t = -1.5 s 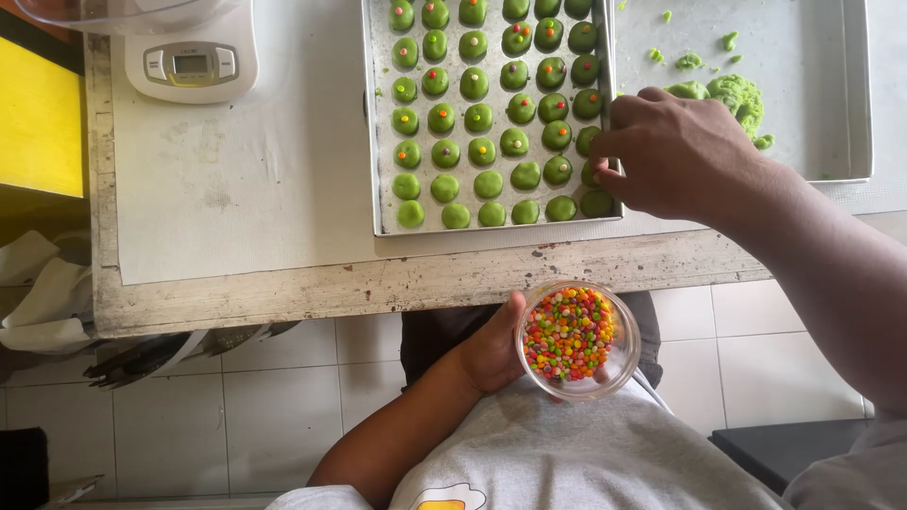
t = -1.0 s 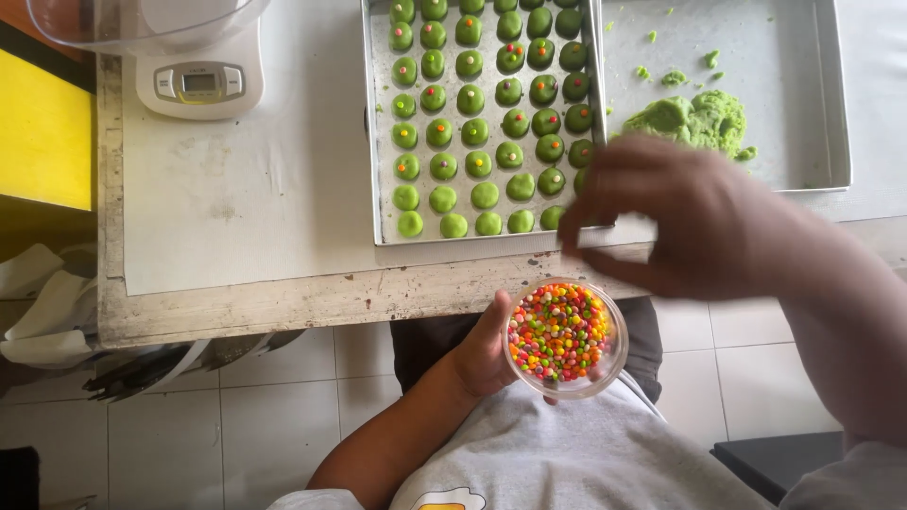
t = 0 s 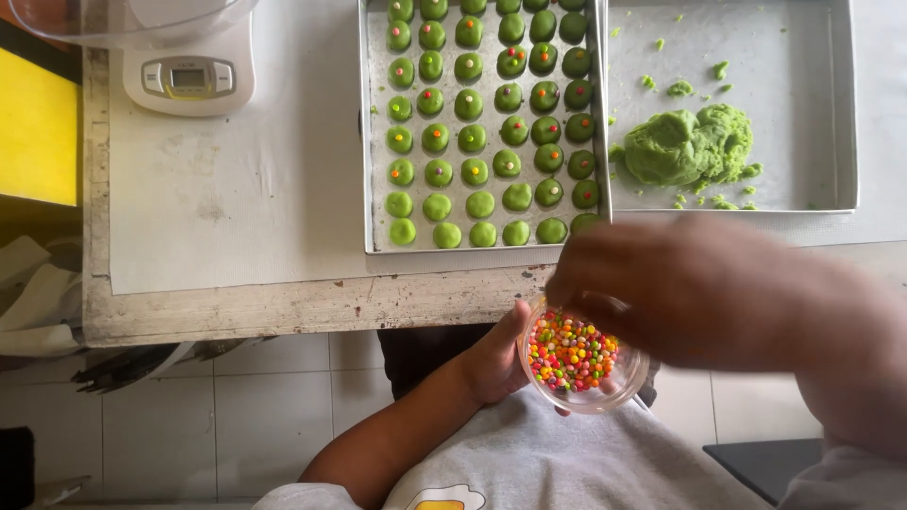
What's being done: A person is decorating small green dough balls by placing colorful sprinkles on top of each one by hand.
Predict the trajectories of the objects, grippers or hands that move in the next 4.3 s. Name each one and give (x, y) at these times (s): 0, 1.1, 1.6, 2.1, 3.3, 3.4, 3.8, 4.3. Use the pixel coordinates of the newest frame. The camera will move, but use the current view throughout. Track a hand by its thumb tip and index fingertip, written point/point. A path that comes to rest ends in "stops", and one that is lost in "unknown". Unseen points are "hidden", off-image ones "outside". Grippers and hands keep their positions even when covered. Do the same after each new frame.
clear plastic jar of colorful sprinkles: (582, 354) (576, 353) (571, 355) (547, 341) (568, 347) stops
left hand: (520, 305)/(603, 323) (521, 302)/(593, 310) (507, 306)/(591, 313) (504, 306)/(580, 330) (498, 310)/(581, 305) (495, 312)/(593, 319) (505, 320)/(582, 311) (508, 315)/(582, 308)
right hand: (572, 305)/(556, 303) (503, 192)/(495, 192) (480, 192)/(470, 182) (584, 359)/(578, 356) (463, 184)/(463, 188) (444, 189)/(443, 190) (432, 207)/(436, 207) (448, 200)/(446, 208)

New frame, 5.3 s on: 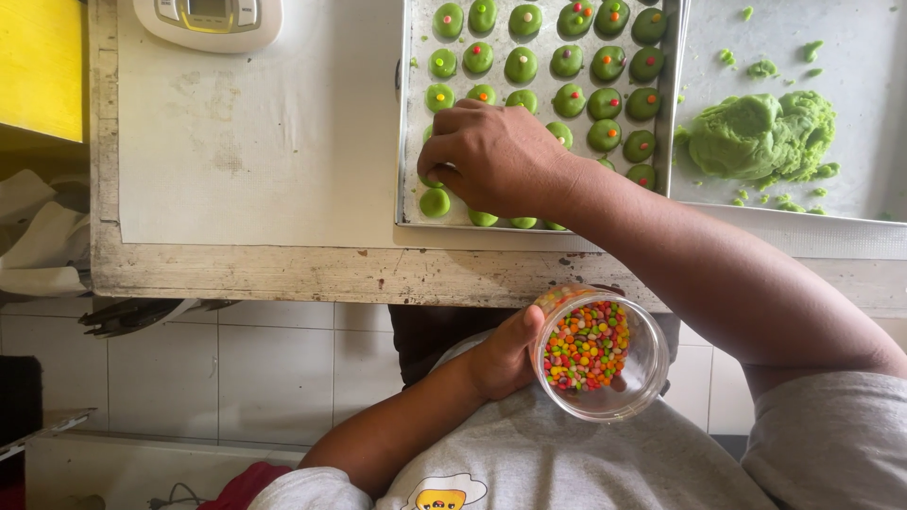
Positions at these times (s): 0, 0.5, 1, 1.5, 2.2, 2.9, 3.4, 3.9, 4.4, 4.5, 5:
clear plastic jar of colorful sprinkles: (598, 353) (587, 346) (576, 335) (575, 334) (578, 328) (611, 348) (611, 350) (615, 352) (580, 341) (580, 342) (600, 359)
left hand: (541, 310)/(619, 314) (516, 306)/(616, 305) (551, 311)/(624, 310) (550, 304)/(623, 307) (546, 294)/(626, 305) (545, 297)/(638, 296) (547, 300)/(637, 295) (550, 304)/(637, 298) (555, 299)/(631, 321) (557, 301)/(633, 321) (547, 299)/(646, 313)
right hand: (428, 173)/(437, 173) (495, 233)/(501, 236) (601, 360)/(615, 384) (590, 366)/(584, 363) (587, 362)/(596, 368) (681, 237)/(673, 235) (647, 214)/(632, 218) (659, 252)/(656, 269) (595, 366)/(597, 359) (599, 367)/(601, 367) (645, 352)/(655, 360)

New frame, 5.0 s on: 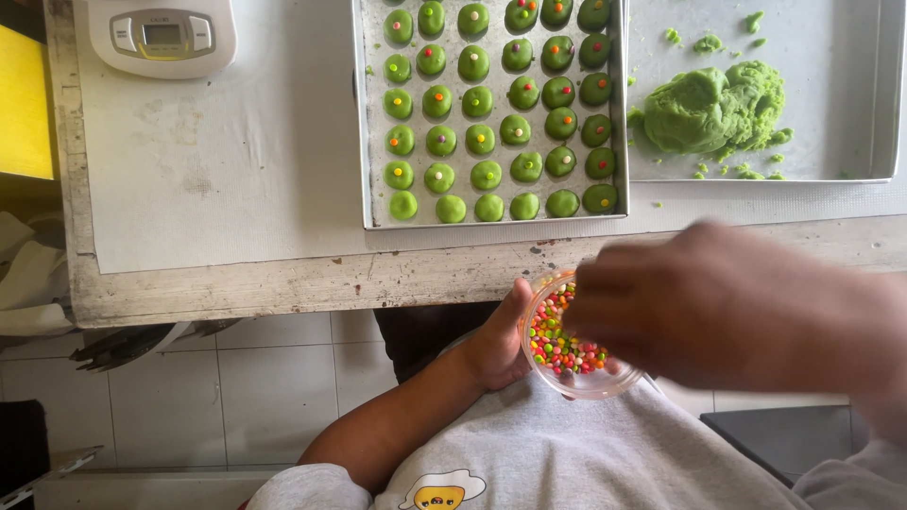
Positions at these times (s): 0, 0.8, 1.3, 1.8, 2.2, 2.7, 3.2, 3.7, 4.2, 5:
clear plastic jar of colorful sprinkles: (575, 340) (585, 335) (585, 334) (568, 324) (568, 325) (573, 335) (595, 339) (587, 333) (583, 335) (574, 338)
left hand: (517, 285)/(617, 291) (519, 286)/(613, 285) (517, 288)/(613, 286) (522, 279)/(608, 297) (535, 285)/(608, 336) (536, 284)/(618, 319) (531, 286)/(622, 313) (522, 274)/(614, 297) (514, 277)/(608, 301) (509, 281)/(600, 301)
right hand: (611, 326)/(621, 333) (573, 195)/(566, 195) (583, 204)/(568, 203) (588, 381)/(579, 369) (586, 348)/(604, 362) (602, 356)/(601, 365) (547, 190)/(551, 191) (535, 208)/(534, 210) (520, 194)/(511, 191) (489, 197)/(493, 193)

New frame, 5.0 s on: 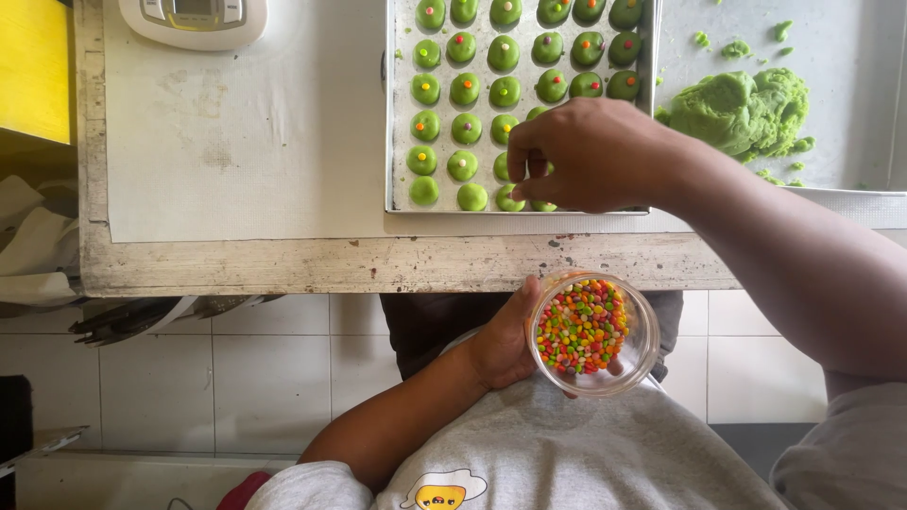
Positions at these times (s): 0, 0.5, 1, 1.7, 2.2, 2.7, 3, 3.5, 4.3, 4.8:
clear plastic jar of colorful sprinkles: (592, 333) (565, 322) (576, 353) (583, 341) (576, 342) (584, 339) (583, 337) (590, 333) (580, 298) (608, 300)
left hand: (531, 272)/(619, 299) (533, 280)/(608, 318) (529, 288)/(611, 316) (519, 296)/(598, 289) (510, 296)/(595, 294) (526, 295)/(604, 302) (522, 285)/(603, 300) (527, 286)/(616, 280) (553, 255)/(623, 254) (542, 260)/(616, 244)
right hand: (516, 187)/(520, 184) (594, 342)/(612, 358) (583, 359)/(597, 356) (430, 187)/(429, 191) (428, 177)/(419, 179) (480, 196)/(471, 186) (469, 197)/(462, 182) (523, 165)/(549, 157) (610, 301)/(600, 317) (588, 88)/(598, 88)

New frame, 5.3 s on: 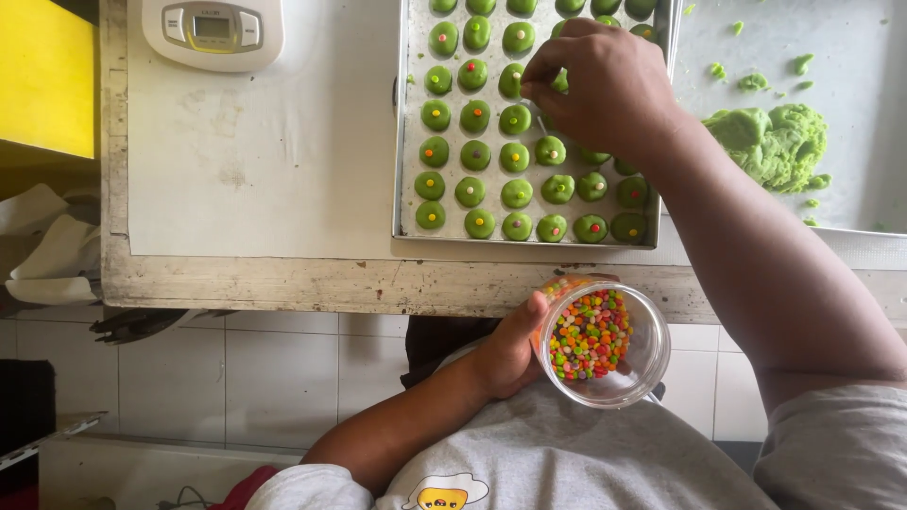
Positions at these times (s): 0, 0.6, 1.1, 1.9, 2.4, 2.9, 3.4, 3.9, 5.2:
clear plastic jar of colorful sprinkles: (602, 341) (593, 338) (567, 320) (563, 320) (598, 334) (596, 336) (589, 329) (567, 325) (595, 327)
left hand: (538, 299)/(616, 294) (525, 293)/(619, 301) (528, 275)/(609, 303) (536, 277)/(608, 310) (533, 284)/(623, 301) (531, 289)/(621, 296) (525, 276)/(611, 295) (537, 280)/(613, 313) (531, 277)/(622, 295)
right hand: (528, 85)/(530, 83) (550, 58)/(558, 57) (594, 329)/(596, 333) (579, 356)/(589, 342) (588, 113)/(581, 105) outside (603, 255)/(589, 260) (579, 359)/(591, 351) (642, 15)/(638, 16)

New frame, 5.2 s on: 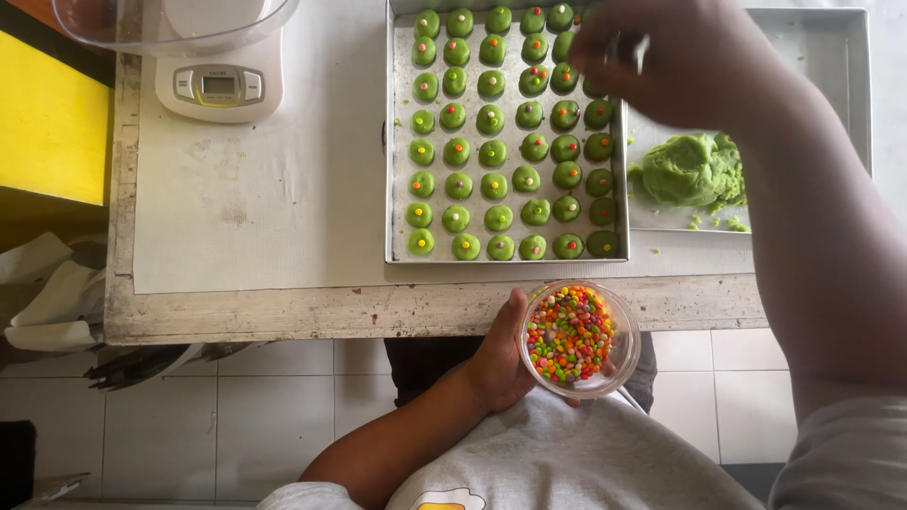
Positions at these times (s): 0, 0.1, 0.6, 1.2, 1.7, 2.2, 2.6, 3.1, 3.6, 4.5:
clear plastic jar of colorful sprinkles: (578, 337) (578, 340) (574, 344) (576, 344) (576, 344) (577, 345) (573, 343) (557, 335) (548, 342) (555, 361)
left hand: (515, 293)/(601, 307) (516, 295)/(595, 306) (512, 297)/(601, 314) (514, 297)/(602, 313) (514, 298)/(597, 309) (516, 298)/(601, 312) (513, 296)/(602, 313) (510, 293)/(593, 310) (516, 304)/(598, 338) (512, 312)/(595, 331)
right hand: (589, 63)/(586, 64) (585, 20)/(593, 22) (580, 39)/(574, 45) (602, 39)/(596, 32) (609, 47)/(591, 40) (596, 47)/(599, 47) (563, 48)/(556, 26) (597, 372)/(578, 370) (574, 378)/(597, 397) (579, 368)/(580, 380)

